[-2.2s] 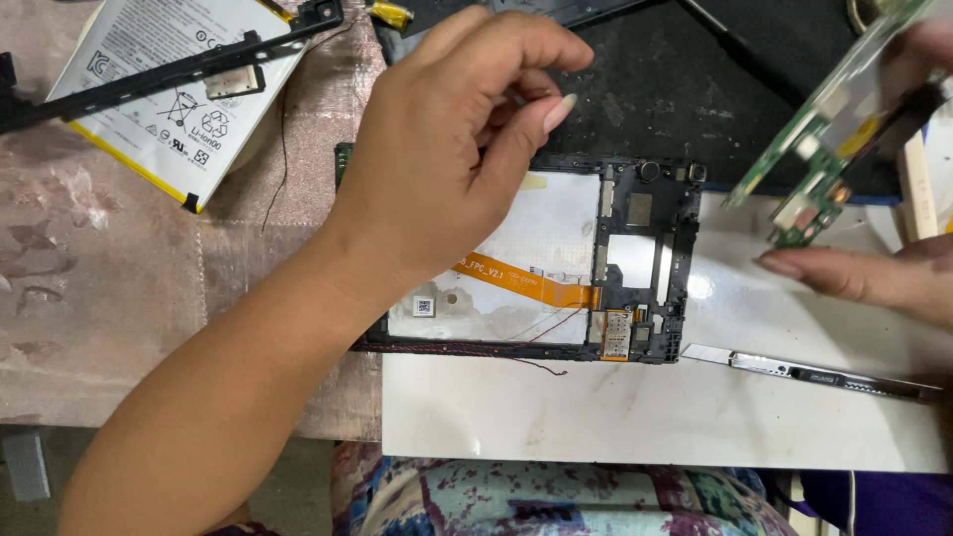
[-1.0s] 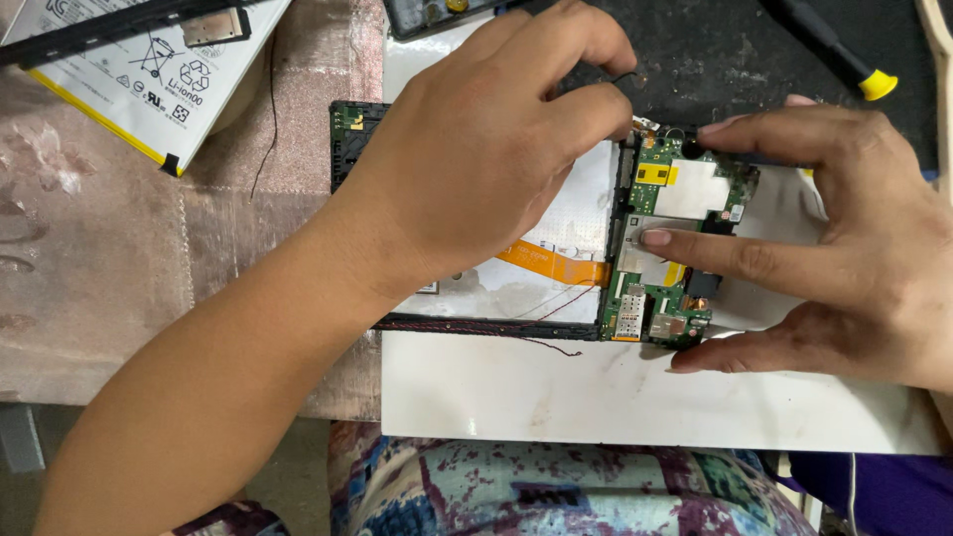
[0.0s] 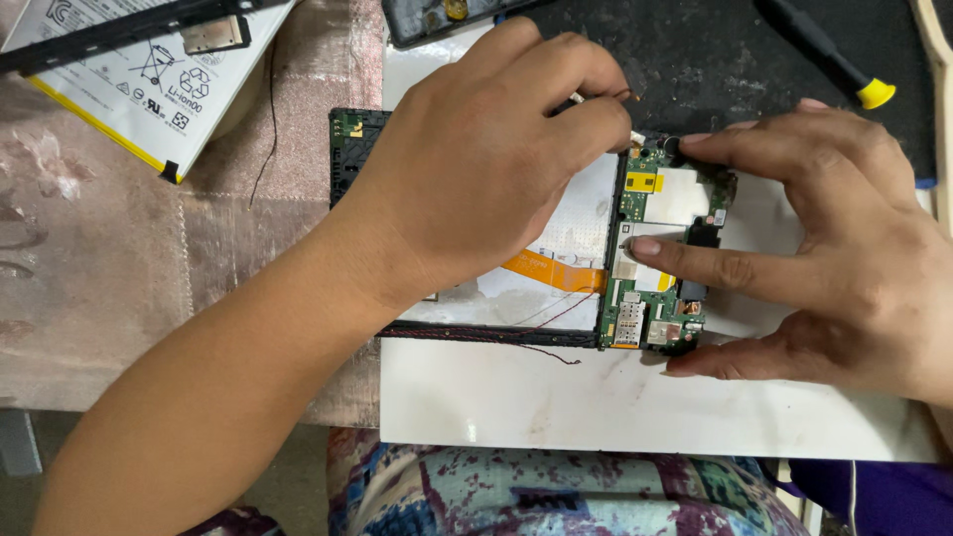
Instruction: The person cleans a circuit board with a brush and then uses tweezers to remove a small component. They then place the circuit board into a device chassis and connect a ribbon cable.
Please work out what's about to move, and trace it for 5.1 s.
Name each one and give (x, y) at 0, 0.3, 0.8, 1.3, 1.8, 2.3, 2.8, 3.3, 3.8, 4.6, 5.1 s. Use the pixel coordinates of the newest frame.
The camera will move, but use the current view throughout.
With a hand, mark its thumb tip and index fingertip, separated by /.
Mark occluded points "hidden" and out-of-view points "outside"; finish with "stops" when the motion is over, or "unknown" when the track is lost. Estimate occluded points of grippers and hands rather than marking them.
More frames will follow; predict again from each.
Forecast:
green circuit board: (667, 246) (665, 245) (661, 244) (663, 246) (665, 244) (669, 245) (671, 241) (691, 240) (676, 240) stops
left hand: (553, 140)/(603, 134) (563, 134)/(601, 128) (597, 145)/(603, 122) (605, 138)/(581, 121) (591, 93)/(588, 75) (566, 105)/(577, 68) (608, 113)/(580, 99) (650, 315)/(705, 244) (634, 380)/(703, 264) (654, 324)/(687, 230) (663, 283)/(666, 222)
right hand: (689, 373)/(651, 258) (681, 368)/(649, 256) (674, 366)/(642, 249) (673, 366)/(642, 248) (685, 375)/(646, 253) (690, 380)/(651, 255) (695, 380)/(656, 256) (857, 140)/(842, 105) (796, 183)/(737, 144) (763, 196)/(738, 148) (766, 198)/(735, 153)

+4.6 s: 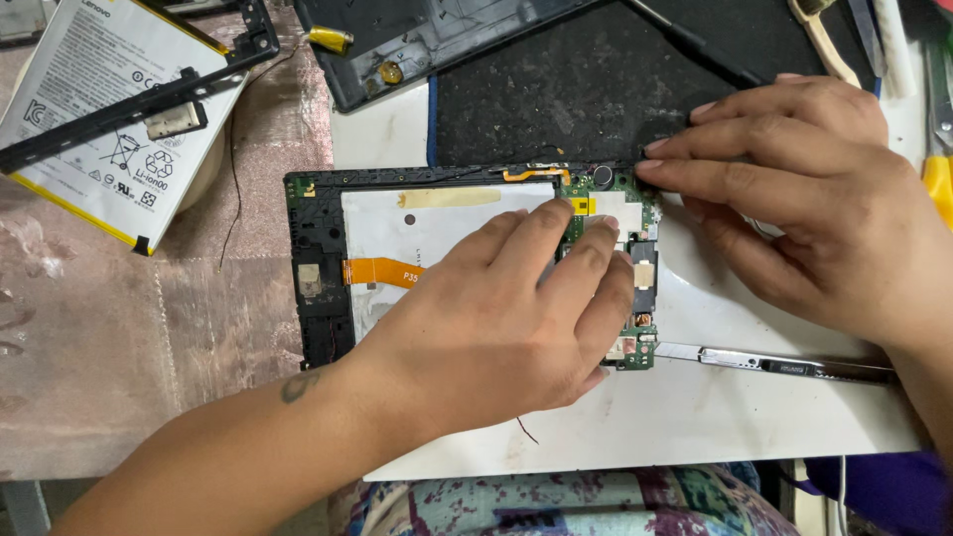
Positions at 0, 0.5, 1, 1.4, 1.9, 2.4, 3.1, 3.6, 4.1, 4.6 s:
left hand: (602, 345)/(615, 257) (602, 307)/(598, 250) (596, 374)/(607, 246) (590, 378)/(609, 253) (589, 379)/(611, 254) (575, 404)/(615, 263) (578, 383)/(610, 264) (560, 400)/(603, 270) (566, 309)/(600, 277) (555, 359)/(593, 294)
right hand: (691, 215)/(656, 176) (694, 217)/(655, 180) (709, 191)/(671, 147) (740, 206)/(690, 194) (729, 213)/(682, 197) (694, 313)/(681, 273) (689, 344)/(678, 292) (690, 318)/(670, 302) (693, 342)/(655, 317) (664, 369)/(628, 336)

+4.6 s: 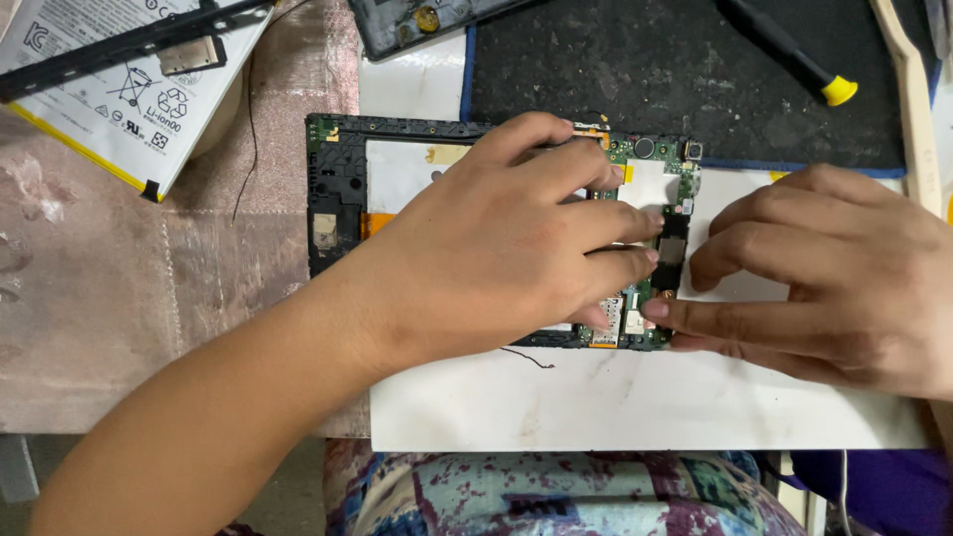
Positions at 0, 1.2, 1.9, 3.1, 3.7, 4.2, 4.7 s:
green circuit board: (643, 241) (598, 273) (579, 275) (587, 263) (670, 176) (682, 210) (682, 217)
black tablet chassis with orange ribbon cable: (499, 234) (471, 306) (459, 316) (479, 315) (585, 281) (600, 312) (603, 316)
left hand: (587, 333)/(635, 266) (588, 327)/(533, 159) (589, 358)/(530, 171) (577, 222)/(535, 133) (639, 169)/(587, 92) (642, 158)/(639, 142) (661, 174)/(614, 202)
right hand: (696, 350)/(661, 314) (710, 358)/(640, 334) (705, 353)/(620, 327) (726, 333)/(695, 279) (794, 179)/(764, 85) (739, 192)/(729, 131) (934, 94)/(769, 122)

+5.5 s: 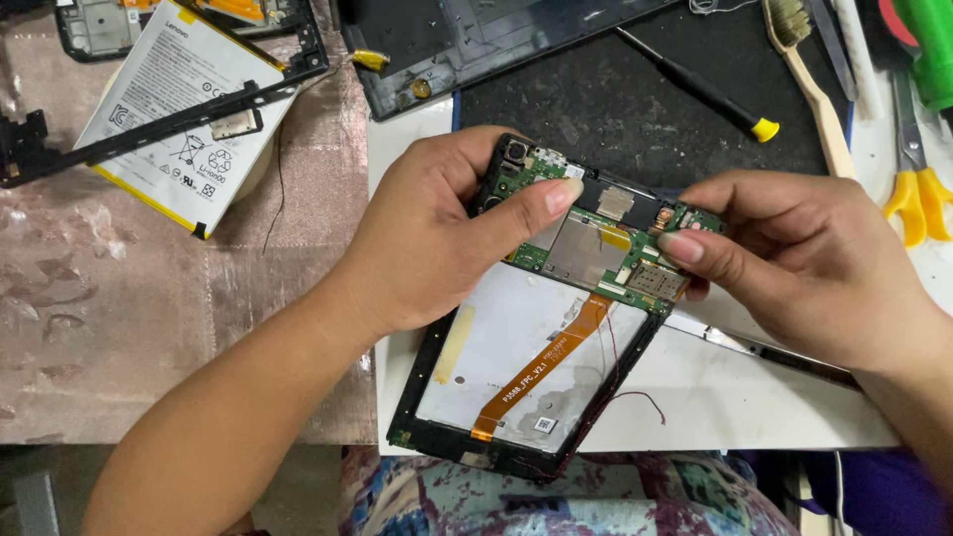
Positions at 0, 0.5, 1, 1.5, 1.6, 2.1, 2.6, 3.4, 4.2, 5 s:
green circuit board: (596, 231) (594, 234) (590, 228) (581, 227) (582, 225) (593, 224) (582, 229) (575, 244) (573, 246) (577, 232)
black tablet chassis with orange ribbon cable: (548, 310) (547, 312) (545, 308) (542, 309) (543, 308) (548, 308) (542, 313) (528, 348) (523, 347) (556, 333)
curved metal tweezers: (824, 277) (824, 277) (824, 277) (824, 277) (824, 277) (824, 277) (824, 277) (824, 277) (819, 277) (705, 295)
left hand: (565, 201)/(549, 213) (570, 200)/(544, 217) (570, 192)/(541, 212) (570, 238)/(553, 204) (578, 286)/(549, 183) (586, 277)/(558, 184) (580, 256)/(538, 155) (548, 301)/(568, 197) (533, 280)/(556, 203) (537, 230)/(528, 201)
right hand: (676, 251)/(662, 238) (660, 259)/(635, 233) (662, 256)/(633, 219) (635, 306)/(619, 192) (640, 307)/(623, 197) (667, 279)/(629, 192) (640, 313)/(653, 239) (755, 278)/(770, 202) (802, 280)/(788, 240) (711, 313)/(711, 290)

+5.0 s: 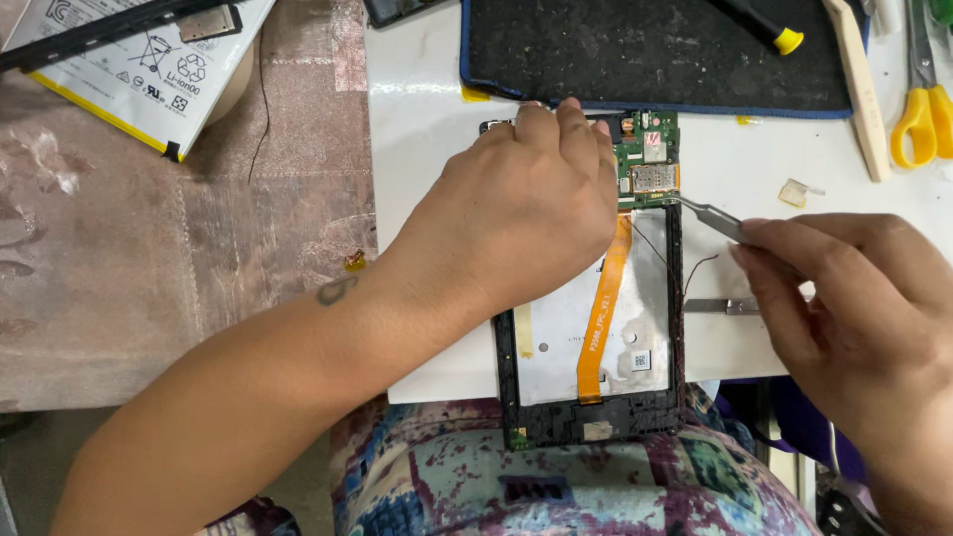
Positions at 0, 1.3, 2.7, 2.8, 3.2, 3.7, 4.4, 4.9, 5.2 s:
green circuit board: (618, 161) (622, 173) (621, 181) (622, 180) (620, 182) (619, 179) (609, 180) (600, 181) (597, 180)
black tablet chassis with orange ribbon cable: (585, 278) (597, 292) (598, 302) (597, 303) (603, 305) (608, 305) (605, 302) stops
curved metal tweezers: (752, 238) (723, 263) (774, 244) (823, 228) (808, 244) (781, 219) (725, 122) (714, 125) (712, 128)
left hand: (570, 158)/(562, 121) (564, 183)/(551, 174) (558, 214)/(551, 178) (579, 201)/(567, 160) (605, 225)/(589, 149) (614, 240)/(601, 129) (600, 221)/(587, 124) (570, 183)/(568, 132) (562, 189)/(563, 135)
right hand: (755, 258)/(763, 232) (726, 288)/(753, 265) (779, 261)/(802, 241) (820, 257)/(846, 226) (785, 257)/(804, 218) (735, 226)/(746, 173) (668, 192)/(698, 118) (653, 177)/(669, 117) (647, 178)/(664, 113)

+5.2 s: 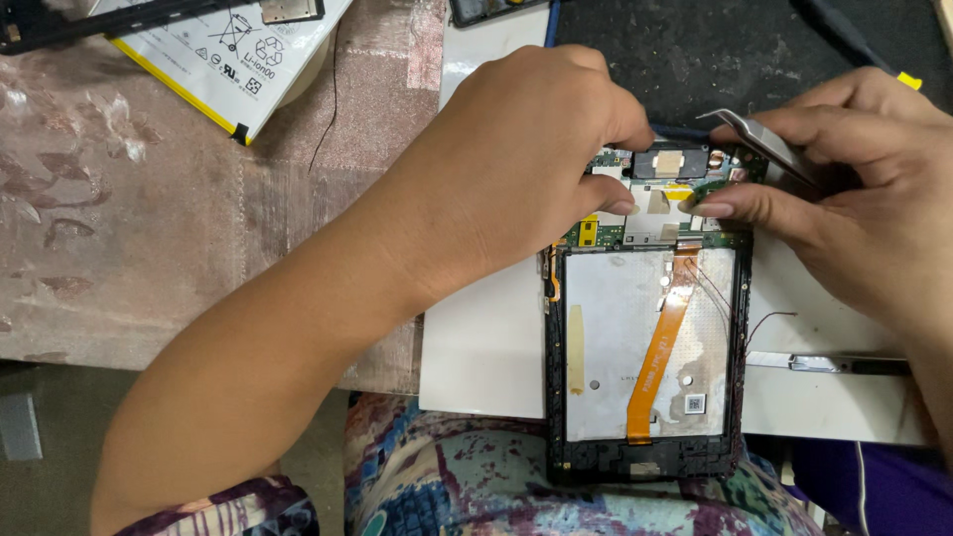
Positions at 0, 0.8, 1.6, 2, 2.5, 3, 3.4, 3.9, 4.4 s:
green circuit board: (657, 195) (656, 197) (658, 203) (664, 212) (661, 210) (657, 214) (659, 216) (724, 217) (755, 228)
black tablet chassis with orange ribbon cable: (649, 314) (649, 317) (650, 322) (654, 329) (653, 325) (649, 329) (648, 328) (692, 321) (708, 323)
curved metal tweezers: (780, 155) (774, 160) (772, 164) (774, 173) (771, 174) (768, 181) (771, 185) (900, 158) outside
left hand: (623, 201)/(631, 148) (630, 163)/(630, 152) (628, 176)/(603, 150) (631, 189)/(598, 138) (632, 196)/(603, 152) (623, 195)/(604, 157) (629, 208)/(612, 146) (711, 220)/(713, 162) (761, 215)/(738, 246)
right hand: (705, 198)/(730, 136) (708, 205)/(733, 137) (706, 214)/(747, 151) (717, 218)/(753, 163) (708, 214)/(741, 145) (708, 225)/(747, 158) (712, 225)/(748, 163) (814, 221)/(808, 138) (871, 202)/(849, 197)

